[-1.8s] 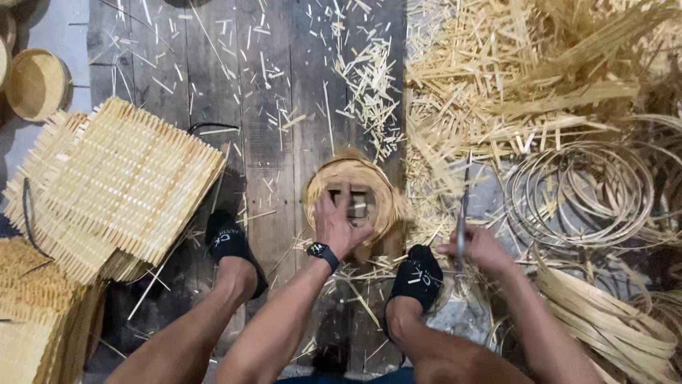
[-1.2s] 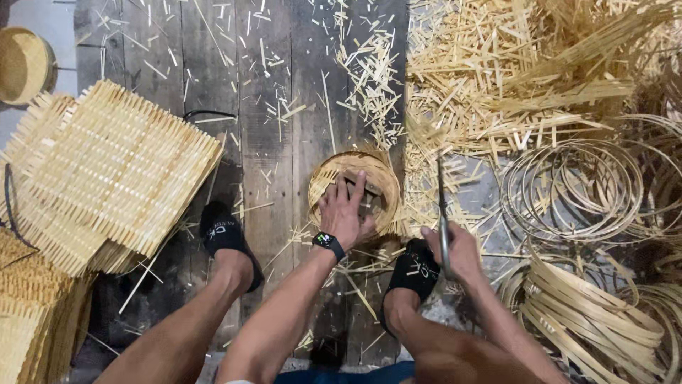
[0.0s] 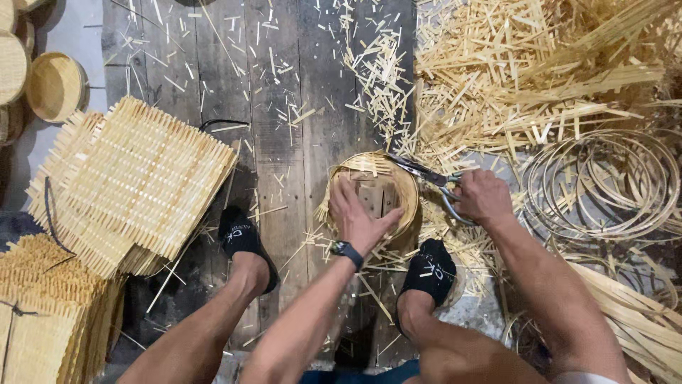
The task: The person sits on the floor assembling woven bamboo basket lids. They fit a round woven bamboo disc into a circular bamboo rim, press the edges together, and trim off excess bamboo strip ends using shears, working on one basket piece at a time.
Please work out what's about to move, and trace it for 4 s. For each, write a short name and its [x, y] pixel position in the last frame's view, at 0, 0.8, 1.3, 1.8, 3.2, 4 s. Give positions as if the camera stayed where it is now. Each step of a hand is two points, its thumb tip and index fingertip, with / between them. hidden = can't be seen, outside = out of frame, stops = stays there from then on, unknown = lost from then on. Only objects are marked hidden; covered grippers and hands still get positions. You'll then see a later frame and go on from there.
large metal shears: [435, 181] [437, 179] [457, 201] [437, 185] stops
left hand: [394, 213]/[353, 170] [388, 229]/[365, 169] [391, 233]/[381, 172] [399, 230]/[379, 174] [394, 227]/[386, 184] [375, 233]/[372, 174]
right hand: [445, 190]/[461, 180] [452, 187]/[464, 176] [460, 214]/[490, 198] [449, 204]/[479, 199] [445, 196]/[461, 182] [442, 192]/[462, 176]

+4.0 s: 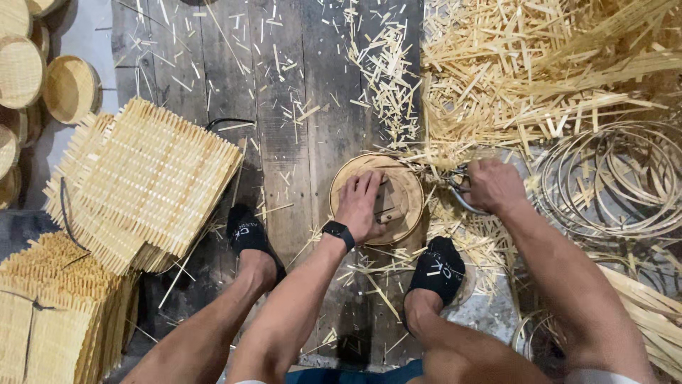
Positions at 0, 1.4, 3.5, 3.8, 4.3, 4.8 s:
large metal shears: [448, 178] [472, 181] stops
round wooden mold with handle: [377, 199] [391, 211] [426, 207] [391, 199] [362, 188] [370, 231]
round woven bamboo lid: [377, 199] [393, 208] [323, 73] outside stops
woven bamboo mat: [158, 176] [158, 176] [158, 176] [158, 176] [151, 162] [314, 164]
left hand: [383, 230]/[379, 170] [358, 174]/[352, 174] [313, 139]/[317, 140] [372, 174]/[379, 181] [218, 185]/[187, 169] [333, 215]/[342, 203]
right hand: [453, 188]/[473, 171] [427, 215]/[427, 214] [477, 225]/[456, 187] [438, 204]/[426, 177] [406, 199]/[401, 207] [436, 183]/[421, 184]

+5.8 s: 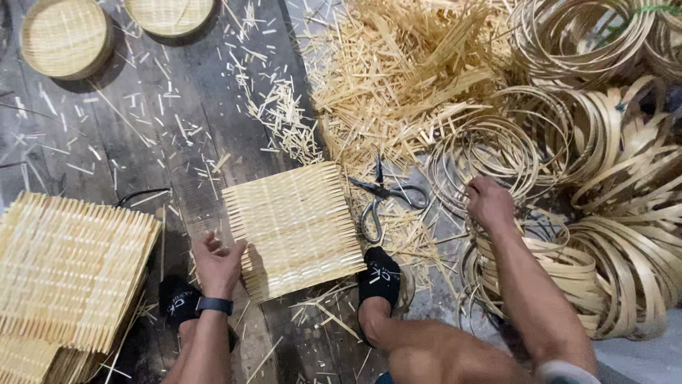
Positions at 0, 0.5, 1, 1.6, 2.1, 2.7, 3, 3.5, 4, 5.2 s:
woven bamboo mat: [294, 229] [294, 229] [294, 229] [294, 229] [294, 229] [294, 229] [294, 229] [294, 229] [294, 229] [294, 198]
thin bamboo rim hoop: [488, 162] [397, 198] [319, 220] [333, 274] [276, 179] [283, 199] [295, 214] [294, 216] [295, 214] [299, 205]
left hand: [242, 240]/[213, 232] [266, 185]/[265, 166] [239, 200]/[258, 188] [238, 167]/[269, 219] [188, 190]/[214, 189] [209, 198]/[218, 201] [248, 218]/[242, 214] [249, 225]/[243, 221] [249, 218]/[248, 214] [268, 167]/[273, 167]
right hand: [470, 186]/[471, 182] [465, 210]/[448, 211] [309, 174]/[311, 127] [264, 220]/[262, 210] [353, 138]/[332, 153] [335, 179]/[335, 170] [331, 191]/[336, 179] [332, 197]/[336, 190] [329, 192]/[335, 184] [286, 241]/[277, 215]

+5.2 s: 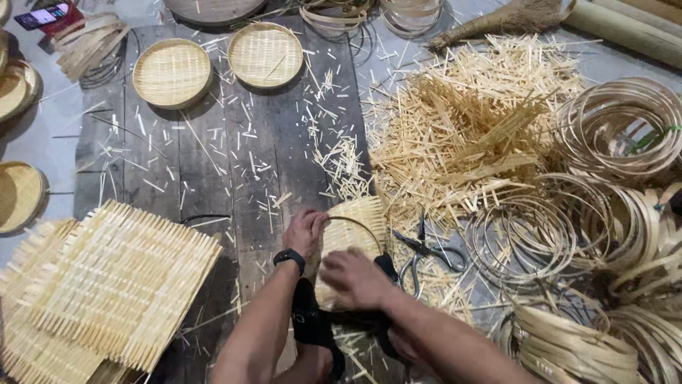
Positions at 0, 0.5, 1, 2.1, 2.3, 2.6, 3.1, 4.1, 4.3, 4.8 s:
large metal shears: [423, 251] [423, 251] [423, 251] [440, 271] [390, 264] [398, 253] [386, 249] [388, 250] [390, 249] [384, 251]
round wooden mold with handle: hidden hidden [338, 251] [334, 269] [342, 271] [344, 273] [348, 276] [346, 278] [346, 279] [349, 283]
woven bamboo mat: [350, 251] [341, 275] [344, 267] [334, 269] [343, 270] [346, 273] [348, 277] [347, 278] [346, 277] [350, 281]
thin bamboo rim hoop: [346, 256] [338, 275] [337, 261] [332, 270] [342, 271] [344, 274] [347, 278] [345, 278] [345, 278] [349, 282]
left hand: [322, 216]/[324, 216] [320, 225]/[316, 228] [333, 290]/[337, 274] [351, 291]/[336, 251] [364, 280]/[317, 251] [365, 288]/[327, 249] [360, 302]/[339, 247] [362, 300]/[338, 253] [360, 304]/[341, 253] [356, 313]/[351, 256]
right hand: [331, 290]/[325, 263] [337, 219]/[344, 231] [466, 263]/[469, 260] [424, 280]/[434, 281] [400, 276]/[417, 261] [403, 262]/[417, 250] [403, 263]/[418, 254] [403, 260]/[414, 246] [402, 259]/[416, 244] [398, 265]/[414, 250]

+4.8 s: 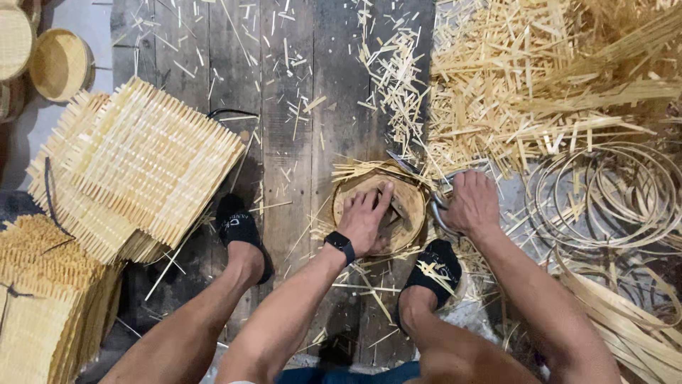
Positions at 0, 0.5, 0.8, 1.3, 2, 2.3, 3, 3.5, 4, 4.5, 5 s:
large metal shears: [428, 185] [421, 185] [429, 183] [434, 187] [426, 187] [428, 188] [433, 188] [436, 191] [436, 185] [440, 191] [472, 170]
left hand: [382, 243]/[387, 182] [366, 243]/[392, 188] [393, 238]/[374, 182] [387, 243]/[388, 194] [375, 246]/[395, 207] [393, 226]/[359, 183] [384, 241]/[377, 183] [372, 244]/[388, 192] [399, 230]/[375, 181] [392, 246]/[394, 195] [386, 233]/[392, 197]
right hand: [441, 202]/[464, 189] [439, 201]/[460, 185] [445, 192]/[459, 182] [442, 195]/[455, 189] [444, 199]/[455, 183] [439, 204]/[462, 186] [441, 203]/[460, 188] [445, 201]/[460, 188] [446, 202]/[463, 180] [448, 198]/[462, 193] [463, 188]/[487, 186]

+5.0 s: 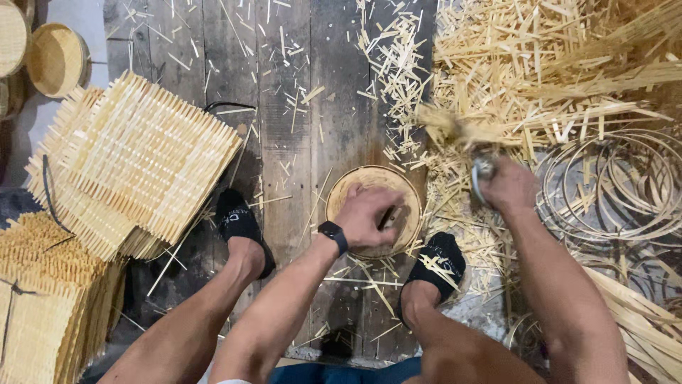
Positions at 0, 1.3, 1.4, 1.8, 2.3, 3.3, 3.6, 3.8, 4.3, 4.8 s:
large metal shears: [477, 160] [491, 157] stops
round wooden mold with handle: [373, 210] [384, 218] [385, 215] [385, 203] [412, 198] [437, 210] [387, 177] [365, 173] stops
woven bamboo mat: [373, 210] [384, 219] [384, 217] [385, 205] [397, 184] outside outside stops
thin bamboo rim hoop: [373, 210] [384, 219] [384, 217] [385, 205] [397, 184] outside outside stops
woven bamboo mat: [151, 157] [151, 157] [151, 157] [151, 157] [151, 157] [151, 157] [151, 157] [151, 157] [126, 127] outside
left hand: [389, 226]/[395, 189] [345, 201]/[341, 199] [345, 196]/[343, 196] [359, 225]/[365, 222] [380, 208]/[376, 188] [361, 124]/[363, 127] [344, 161]/[349, 162] [277, 167]/[256, 147] [165, 149]/[157, 132] outside
right hand: [468, 178]/[493, 176] [421, 218]/[423, 215] [425, 215]/[426, 213] [418, 223]/[415, 227] [411, 205]/[402, 186] [471, 220]/[446, 202] [434, 186]/[413, 180] [404, 197]/[396, 197] [425, 197]/[415, 199] [429, 201]/[420, 204]

